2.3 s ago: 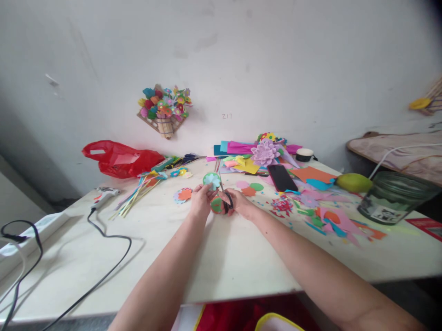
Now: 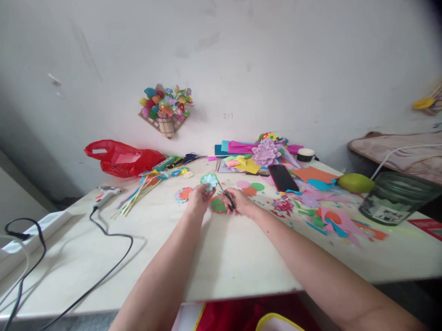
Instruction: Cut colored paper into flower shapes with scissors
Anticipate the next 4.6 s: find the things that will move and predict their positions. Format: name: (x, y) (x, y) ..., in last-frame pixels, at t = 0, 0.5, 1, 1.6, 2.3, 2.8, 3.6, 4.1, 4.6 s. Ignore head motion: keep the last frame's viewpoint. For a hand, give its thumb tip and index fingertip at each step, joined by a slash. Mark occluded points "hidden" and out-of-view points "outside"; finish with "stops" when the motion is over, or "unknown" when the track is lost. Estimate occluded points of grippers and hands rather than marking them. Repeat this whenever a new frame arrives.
right hand: (217, 199)/(220, 198) (219, 200)/(221, 199) (218, 200)/(221, 200) (219, 201)/(222, 200) (223, 201)/(223, 200) (222, 201)/(224, 201) (222, 202)/(224, 204) stops

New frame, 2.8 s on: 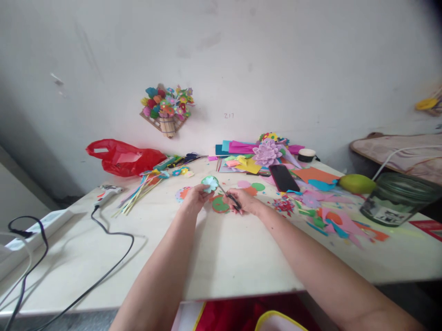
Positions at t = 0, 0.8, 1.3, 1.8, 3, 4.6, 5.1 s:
right hand: (222, 201)/(225, 201) (222, 202)/(225, 203) (224, 203)/(226, 205) (224, 204)/(226, 205) (227, 197)/(225, 198) (216, 193)/(220, 193) (214, 192)/(220, 193)

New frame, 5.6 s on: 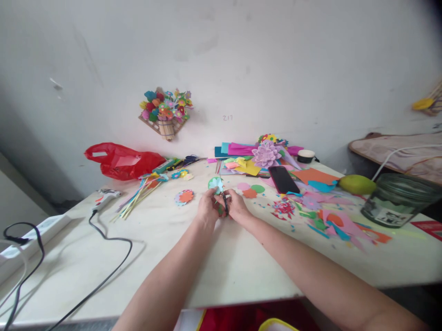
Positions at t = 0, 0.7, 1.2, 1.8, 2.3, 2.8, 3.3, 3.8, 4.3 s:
black-handled scissors: (224, 197) (224, 197) (224, 197) (226, 197) (234, 188) (235, 185) (238, 184) (228, 190) (227, 192)
light blue and green paper flower: (215, 186) (213, 185) (211, 186) (212, 186) (222, 194) (223, 194) (221, 190) (213, 184) (212, 185)
left hand: (218, 188)/(217, 193) (214, 188)/(213, 187) (211, 189)/(209, 186) (211, 190)/(210, 186) (221, 196)/(215, 196) (224, 196)/(218, 196) (222, 190)/(217, 194) (214, 184)/(209, 188) (213, 184)/(209, 188)
right hand: (213, 197)/(220, 196) (214, 199)/(220, 198) (213, 201)/(220, 198) (216, 198)/(223, 197) (225, 192)/(230, 185) (227, 190)/(231, 184) (227, 188)/(232, 184) (224, 188)/(225, 196) (221, 193)/(226, 199)

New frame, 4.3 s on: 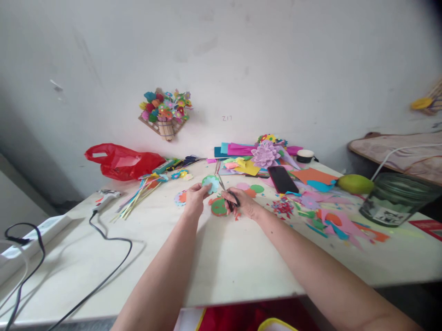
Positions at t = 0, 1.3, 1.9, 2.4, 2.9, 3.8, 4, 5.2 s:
black-handled scissors: (226, 192) (226, 193) (226, 194) (227, 195) (226, 197) (227, 199) stops
light blue and green paper flower: (211, 185) (212, 185) (210, 185) (209, 187) (208, 188) (206, 192) stops
left hand: (212, 184)/(208, 188) (213, 185)/(208, 189) (211, 185)/(205, 190) (209, 186)/(204, 190) (209, 188)/(203, 191) (207, 192)/(203, 192) (206, 194)/(203, 194) (205, 196)/(203, 196)
right hand: (220, 193)/(225, 199) (220, 194)/(225, 199) (221, 198)/(225, 200) (220, 199)/(224, 202) (221, 201)/(225, 202) (222, 206)/(226, 206) (223, 208)/(227, 209) (226, 208)/(224, 207)

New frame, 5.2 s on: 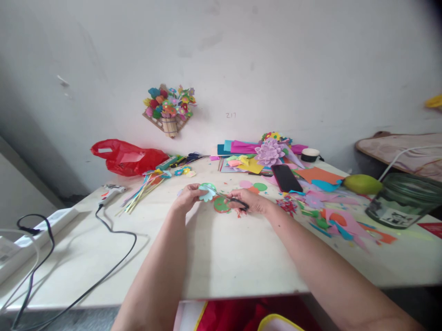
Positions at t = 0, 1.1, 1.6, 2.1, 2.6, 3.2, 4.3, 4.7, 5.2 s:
light blue and green paper flower: (207, 191) (208, 193) (208, 192) (208, 191) (209, 189) (212, 189) (215, 188) (218, 186) (221, 185)
left hand: (208, 193)/(206, 193) (209, 193)/(207, 194) (209, 193)/(206, 194) (209, 192)/(208, 191) (209, 188)/(210, 186) (212, 189)/(208, 189) (216, 187)/(213, 188) (220, 186)/(216, 189) (222, 185)/(218, 191)
right hand: (229, 205)/(226, 204) (227, 206)/(225, 203) (226, 206)/(224, 202) (225, 205)/(224, 202) (223, 204)/(224, 198) (224, 202)/(225, 197) (227, 197)/(225, 196) (226, 193)/(227, 196) (226, 190)/(227, 196)

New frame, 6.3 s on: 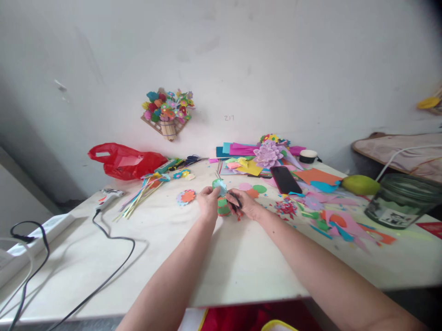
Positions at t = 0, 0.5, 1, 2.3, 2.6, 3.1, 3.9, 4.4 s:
light blue and green paper flower: (219, 188) (219, 187) (217, 187) (213, 192) (218, 197) (224, 204) (212, 187) (213, 187)
left hand: (220, 187)/(216, 194) (220, 187)/(216, 194) (219, 186)/(214, 191) (214, 192)/(207, 195) (219, 197)/(212, 199) (226, 202)/(221, 203) (214, 185)/(212, 186) (215, 185)/(212, 187)
right hand: (223, 197)/(225, 199) (222, 197)/(223, 198) (222, 199)/(224, 197) (223, 198)/(229, 196) (227, 195)/(231, 190) (229, 199)/(229, 189) (225, 193)/(227, 199) (224, 194)/(225, 200)

